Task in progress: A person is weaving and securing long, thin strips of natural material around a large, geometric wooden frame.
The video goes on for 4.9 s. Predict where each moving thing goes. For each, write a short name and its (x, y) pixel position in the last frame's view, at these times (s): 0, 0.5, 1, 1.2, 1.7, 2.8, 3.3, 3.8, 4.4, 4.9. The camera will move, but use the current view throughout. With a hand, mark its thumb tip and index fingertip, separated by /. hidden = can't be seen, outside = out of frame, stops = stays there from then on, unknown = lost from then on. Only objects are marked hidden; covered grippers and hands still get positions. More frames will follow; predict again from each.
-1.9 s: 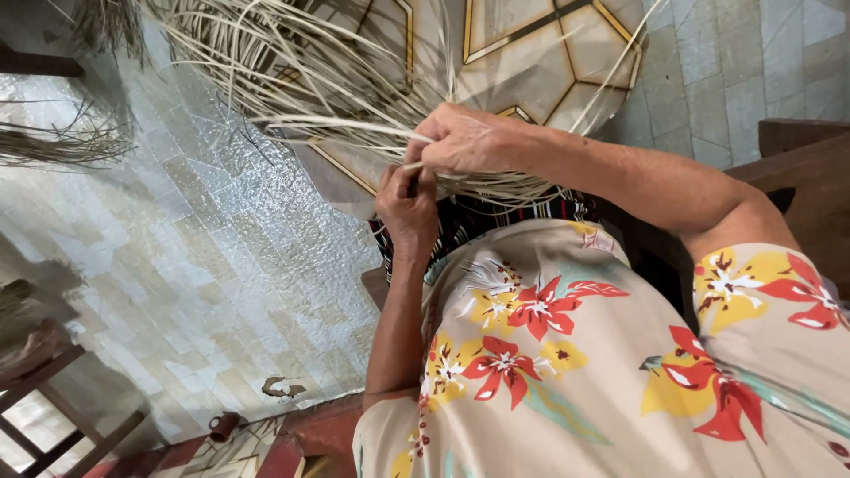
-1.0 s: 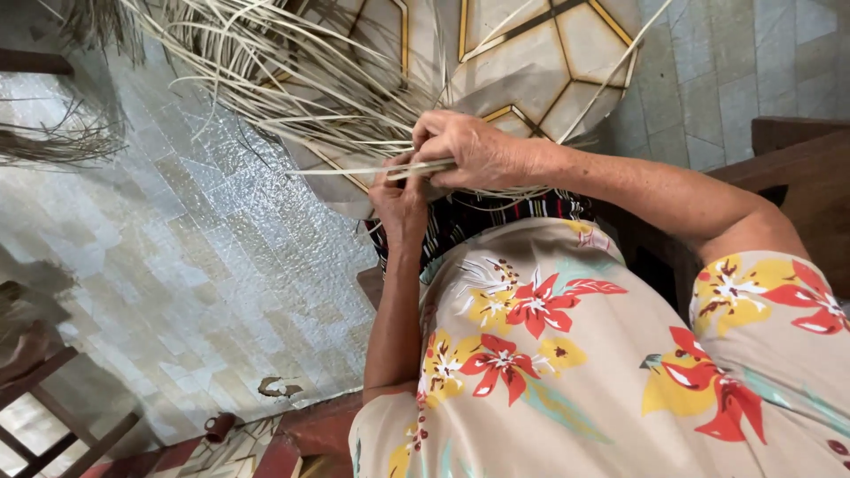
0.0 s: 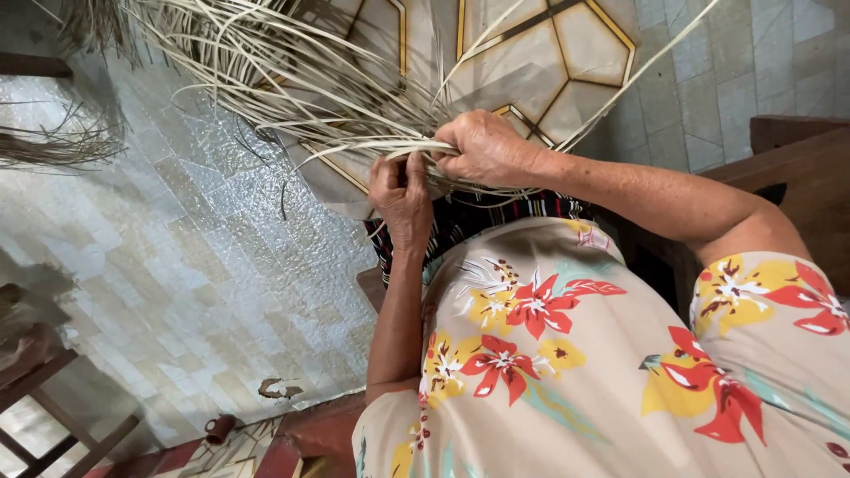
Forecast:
bundle of long pale straw strips being woven: (361, 114) (358, 111) (363, 117) (363, 115) (363, 124) (354, 127) (338, 112) (316, 115) (325, 125) (322, 101)
left hand: (409, 152)/(409, 160) (414, 154)/(413, 152) (409, 147)/(417, 167) (403, 140)/(410, 167) (414, 147)/(403, 183) (385, 180)/(389, 172) (403, 156)/(397, 182) (403, 159)/(398, 185) (400, 164)/(397, 182) (389, 226)/(428, 173)
right hand: (439, 168)/(445, 166) (416, 158)/(426, 162) (420, 142)/(429, 126) (440, 172)/(461, 172) unknown

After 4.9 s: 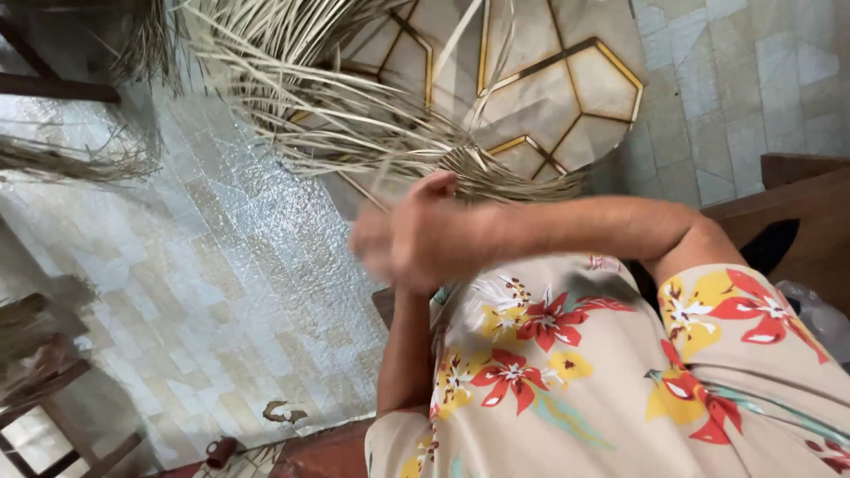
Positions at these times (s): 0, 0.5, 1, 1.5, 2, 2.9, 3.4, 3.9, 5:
bundle of long pale straw strips being woven: (365, 130) (368, 146) (378, 182) (373, 195) (388, 182) (389, 189) (388, 196) (389, 187) (377, 186)
left hand: (419, 244)/(456, 197) (398, 232)/(434, 210) (276, 164)/(283, 163) (235, 169)/(229, 168) (218, 165)/(195, 176) (427, 242)/(428, 250) (427, 246)/(428, 242) (433, 222)/(437, 228) (426, 217)/(436, 227)
right hand: (384, 241)/(398, 250) (433, 274)/(448, 272) (624, 232)/(623, 234) (801, 230)/(798, 236) unknown

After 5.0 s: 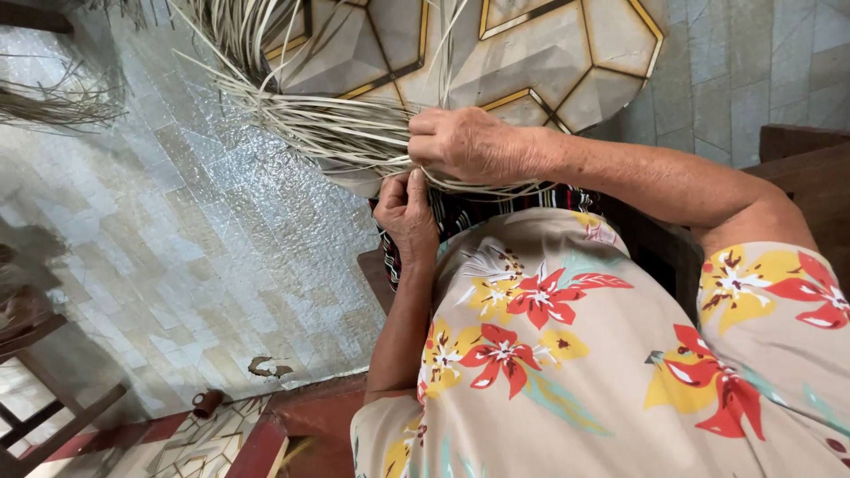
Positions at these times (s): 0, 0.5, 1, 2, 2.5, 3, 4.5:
bundle of long pale straw strips being woven: (359, 133) (356, 129) (352, 126) (317, 115) (367, 126) (359, 121) (388, 159)
left hand: (412, 171)/(423, 182) (406, 169)/(419, 179) (408, 166)/(413, 169) (419, 166)/(416, 177) (418, 159)/(416, 166) (415, 161)/(420, 161) (357, 178)/(406, 127)
right hand: (420, 169)/(417, 162) (398, 168)/(417, 175) (400, 159)/(409, 158) (334, 153)/(348, 150) (493, 152)/(498, 148) (432, 120)/(418, 121) (476, 209)/(478, 207)

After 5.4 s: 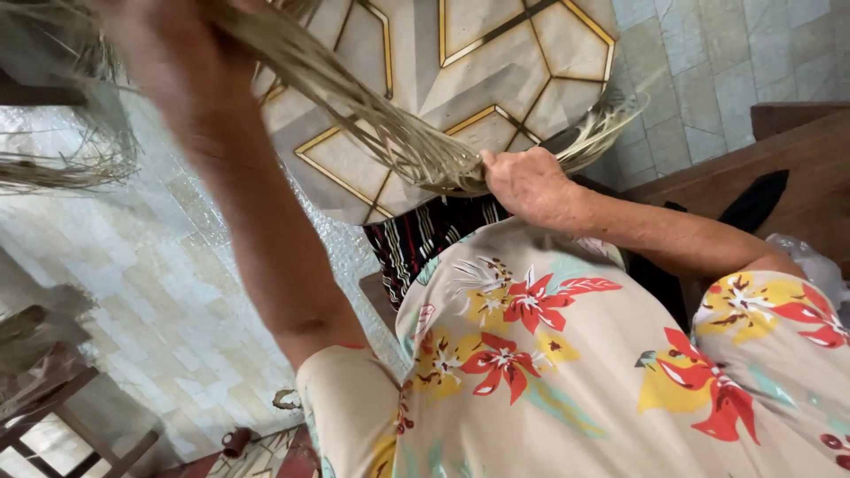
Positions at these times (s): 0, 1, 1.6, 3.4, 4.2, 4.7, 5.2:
bundle of long pale straw strips being woven: (372, 119) (350, 129) (354, 133) (334, 136) (328, 137) (336, 141) (329, 142)
left hand: (236, 13)/outside (396, 152)/(389, 176) (390, 145)/(387, 155) (354, 152)/(368, 174) (368, 180)/(386, 181) (366, 187)/(397, 198) (366, 196)/(394, 203)
right hand: (499, 171)/(489, 161) (490, 132)/(488, 128) (428, 179)/(415, 143) (450, 182)/(427, 156) unknown

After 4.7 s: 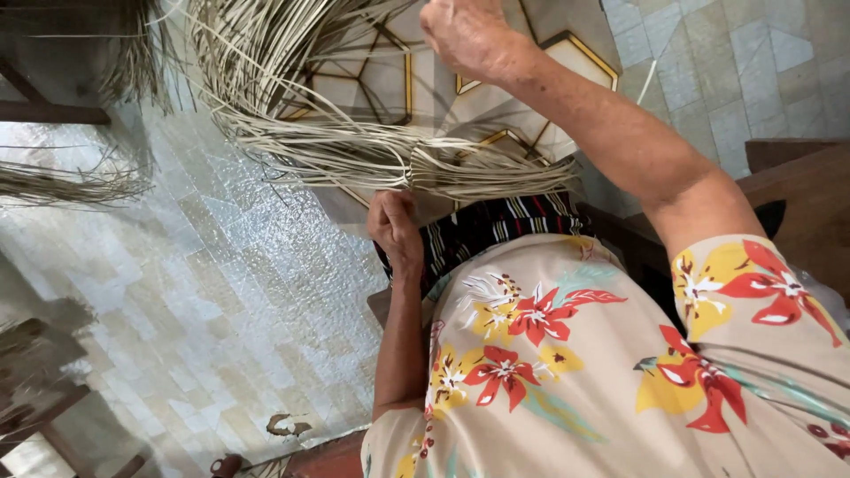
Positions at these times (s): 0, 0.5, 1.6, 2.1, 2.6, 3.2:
bundle of long pale straw strips being woven: (359, 153) (351, 153) (360, 156) (345, 165) stops
left hand: (386, 196)/(413, 208) (385, 204)/(411, 212) (381, 206)/(399, 200) (247, 157)/(263, 170) (202, 228)/(223, 231) (262, 171)/(284, 176)
right hand: (426, 35)/(448, 46) (407, 44)/(401, 59) (428, 256)/(437, 249) (573, 218)/(569, 214) (588, 161)/(596, 163) (511, 247)/(506, 241)

